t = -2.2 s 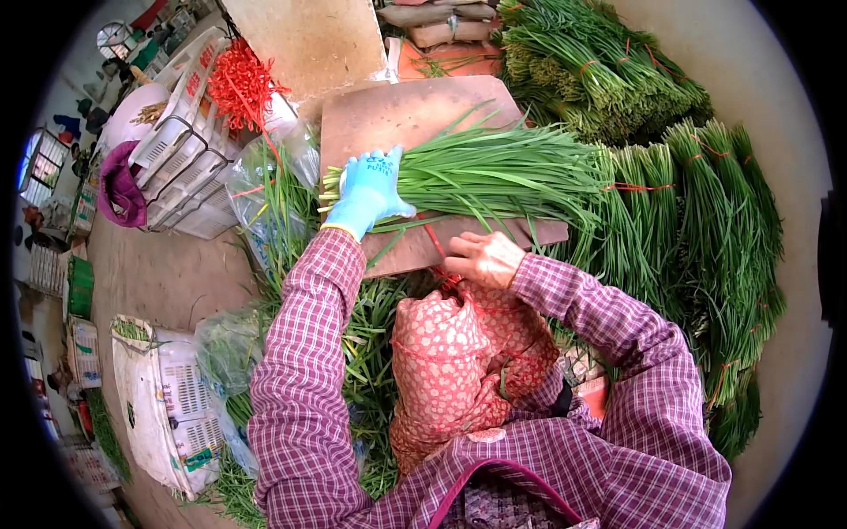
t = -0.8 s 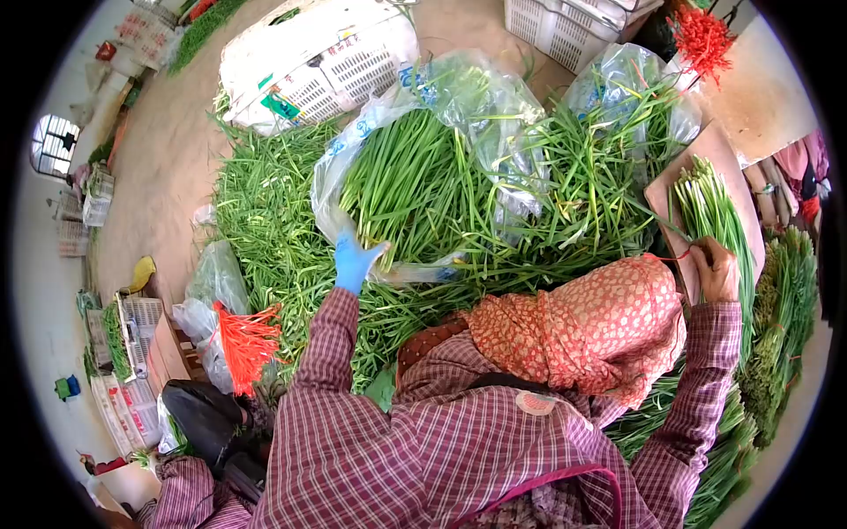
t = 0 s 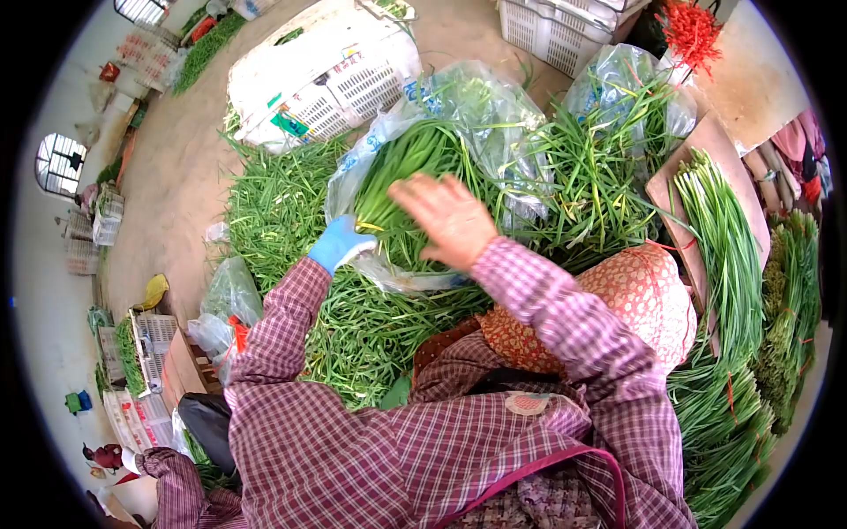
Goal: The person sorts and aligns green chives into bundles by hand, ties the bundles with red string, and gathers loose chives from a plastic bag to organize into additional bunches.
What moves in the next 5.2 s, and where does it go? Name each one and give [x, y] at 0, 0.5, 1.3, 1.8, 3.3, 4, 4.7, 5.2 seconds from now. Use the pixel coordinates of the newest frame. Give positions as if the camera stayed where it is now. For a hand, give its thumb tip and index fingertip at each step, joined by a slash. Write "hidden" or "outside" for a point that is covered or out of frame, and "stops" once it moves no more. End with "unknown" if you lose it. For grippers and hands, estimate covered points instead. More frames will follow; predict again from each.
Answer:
handful of green chives: [397, 179] [527, 147] [556, 242] [513, 220] [462, 207] [466, 213] [498, 222] [476, 223]
left hand: [378, 244]/[372, 235] [357, 67]/[416, 55] [499, 339]/[524, 328] [451, 326]/[486, 315] [426, 295]/[436, 292] [439, 295]/[444, 267] [468, 302]/[462, 266] [460, 290]/[451, 255]
right hand: [425, 252]/[397, 188] [565, 113]/[576, 67] [648, 125]/[627, 111] [693, 140]/[676, 132] [627, 195]/[647, 174] [611, 192]/[621, 179] [596, 148]/[607, 148] [520, 236]/[511, 220]

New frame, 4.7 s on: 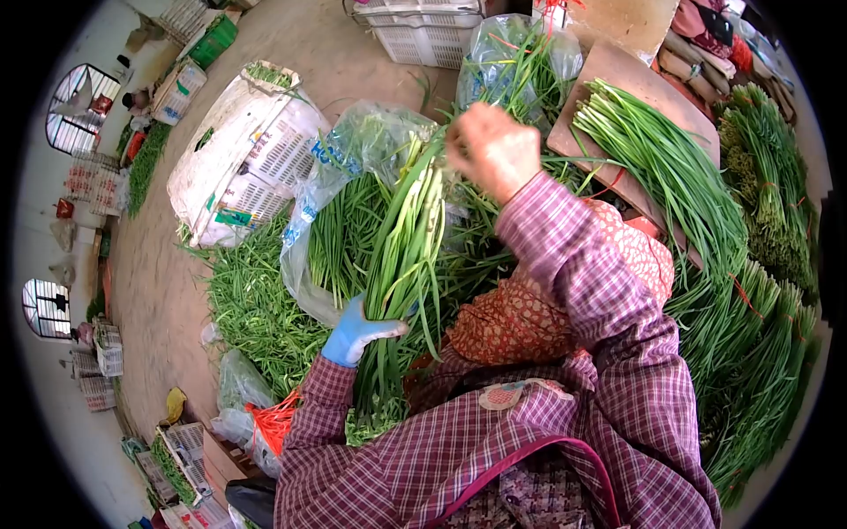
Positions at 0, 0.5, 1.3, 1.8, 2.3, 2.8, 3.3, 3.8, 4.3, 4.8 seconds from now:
handful of green chives: [404, 245] [388, 252] [397, 239] [398, 246] [406, 239] [365, 223] [480, 208] [420, 234] [437, 240] [445, 240]
left hand: [403, 324]/[395, 293] [394, 315]/[384, 287] [398, 316]/[382, 278] [391, 315]/[375, 277] [389, 308]/[365, 269] [381, 293]/[359, 261] [464, 318]/[455, 246] [350, 150]/[383, 124] [367, 165]/[388, 143] [366, 151]/[390, 128]
right hand: [461, 138]/[469, 133] [417, 251]/[398, 242] [430, 188]/[448, 161] [498, 144]/[509, 124] [447, 198]/[459, 184] [467, 186]/[486, 144] [469, 177]/[452, 154] [402, 270]/[422, 169] [448, 154]/[426, 150] [403, 162]/[409, 128]

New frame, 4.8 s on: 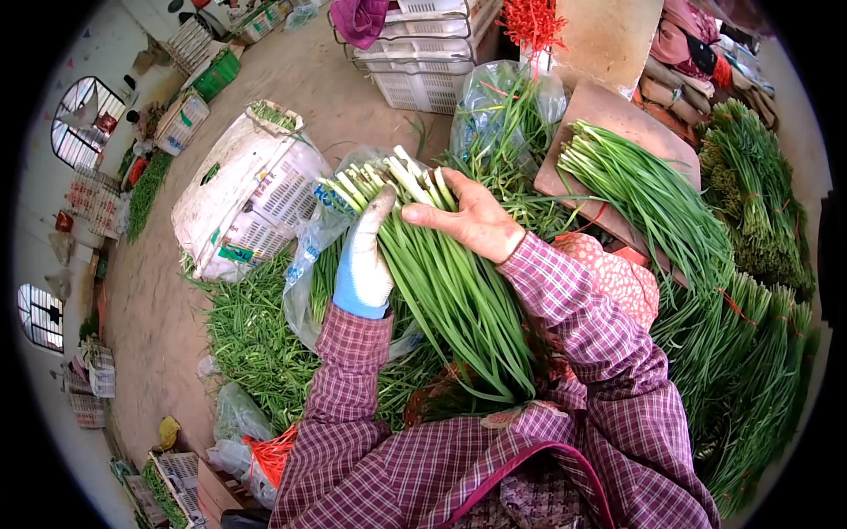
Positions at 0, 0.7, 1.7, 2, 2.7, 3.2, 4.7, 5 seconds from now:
handful of green chives: [443, 275] [449, 275] [423, 287] [420, 289] [417, 305] [444, 304] [281, 183] [389, 218]
left hand: [375, 197]/[395, 176] [375, 195]/[392, 178] [351, 200]/[369, 179] [357, 202]/[374, 181] [355, 222]/[367, 210] [410, 244]/[429, 224] [224, 112]/[212, 99] [538, 237]/[549, 219]
right hand: [408, 208]/[411, 177] [423, 192]/[424, 171] [378, 216]/[401, 187] [392, 224]/[413, 198] [431, 156]/[448, 133] [373, 200]/[400, 114] [487, 231]/[491, 185] [470, 250]/[482, 171]

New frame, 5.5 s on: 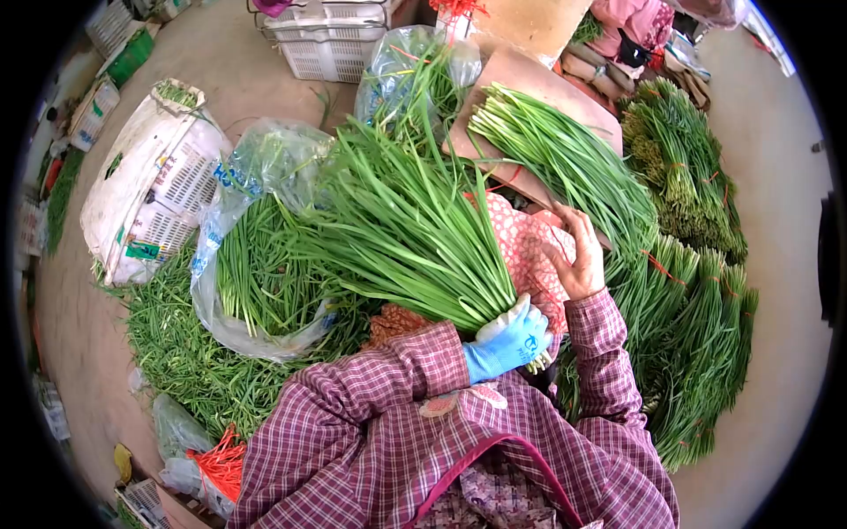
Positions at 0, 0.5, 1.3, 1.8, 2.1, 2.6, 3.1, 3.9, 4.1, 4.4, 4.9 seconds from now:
large bundle of green chives: [566, 152] [566, 152] [566, 152] [566, 152] [566, 152] [566, 152] [566, 152] [566, 152] [566, 152] [566, 152] [553, 141]
handful of green chives: [423, 245] [405, 243] [426, 244] [440, 247] [433, 247] outside [630, 112] [547, 118] stops
left hand: [539, 337]/[533, 330] [528, 334]/[546, 316] [526, 335]/[528, 327] [537, 335]/[542, 326] [530, 330]/[534, 327] outside [604, 58]/[610, 62] [483, 110]/[484, 99] [488, 109]/[486, 99] [441, 80]/[440, 75] [329, 93]/[309, 52]
right hand: [541, 248]/[555, 207] [446, 262]/[440, 244] [465, 214]/[462, 195] [486, 249]/[490, 239] [499, 168]/[496, 159] [424, 200]/outside [626, 138]/[641, 84] [558, 146]/[560, 111] [559, 146]/[561, 110] [558, 145]/[561, 110] [552, 147]/[554, 107]

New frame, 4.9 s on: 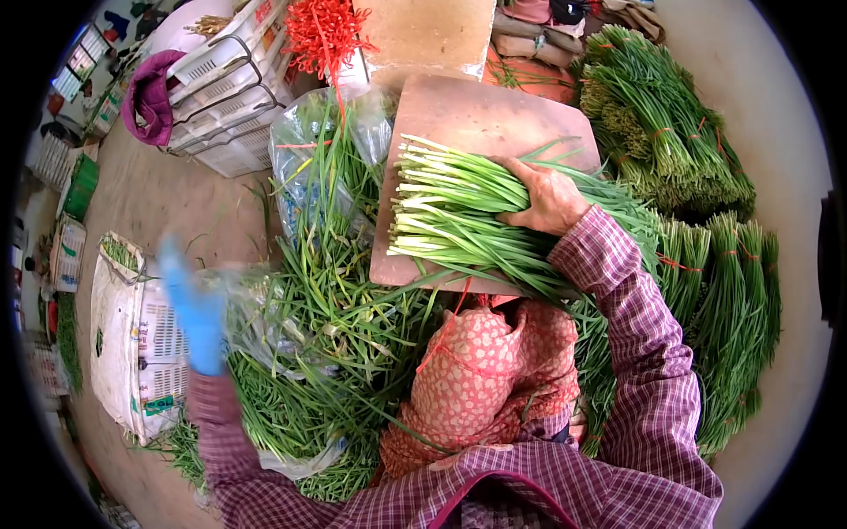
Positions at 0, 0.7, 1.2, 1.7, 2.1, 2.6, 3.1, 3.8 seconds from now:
large bundle of green chives: [503, 218] [537, 228] [551, 219] [558, 215] [555, 215] [557, 213] [557, 224] [556, 224]
red tying string: [464, 291] [464, 291] [445, 326] [501, 207] [497, 193] [502, 197] [501, 210] [501, 208]
left hand: [225, 270]/[179, 239] [466, 233]/[488, 155] [462, 230]/[487, 156] [462, 219]/[477, 145] [458, 238]/[473, 139] [472, 230]/[473, 146] [474, 256]/[477, 181] [472, 165]/[445, 147]
right hand: [505, 219]/[493, 159] [523, 211]/[523, 178] [479, 293]/[478, 286] [498, 197]/[505, 185] [496, 186]/[500, 175] [499, 196]/[501, 187] [497, 210]/[497, 197] [496, 212]/[498, 199]

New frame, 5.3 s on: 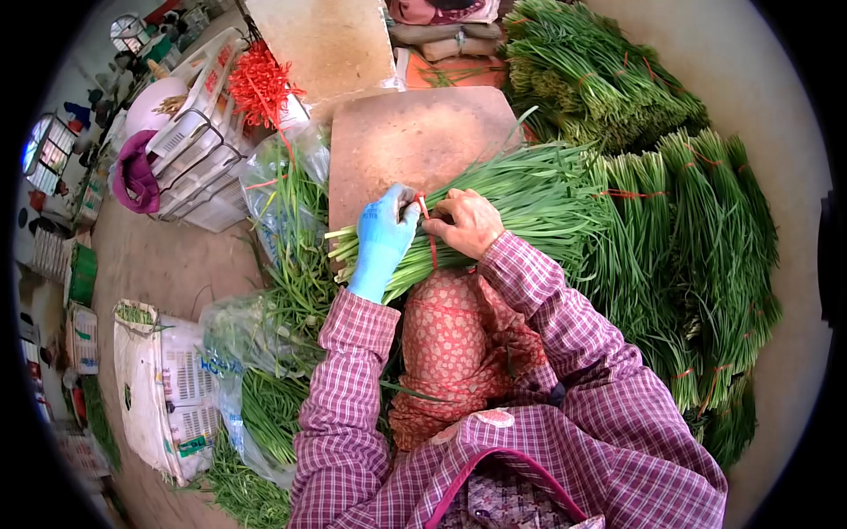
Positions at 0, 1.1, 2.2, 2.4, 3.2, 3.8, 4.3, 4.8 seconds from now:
large bundle of green chives: [476, 212] [488, 212] [498, 201] [499, 205] [504, 211] [500, 210] [491, 211] [487, 213]
red tying string: [427, 225] [433, 214] [416, 227] [413, 229] [407, 251] [410, 250] [409, 252] [416, 244]
left hand: [417, 202]/[412, 197] [433, 250]/[427, 219] [425, 254]/[415, 180] [403, 228]/[419, 182] [426, 263]/[431, 188] [429, 263]/[432, 193] stops
right hand: [426, 228]/[437, 223] [431, 229]/[452, 212] [415, 220]/[424, 212] [409, 269]/[414, 259] [565, 186]/[566, 180] [613, 158]/[609, 158] [539, 164]/[537, 156] [596, 119]/[591, 118]

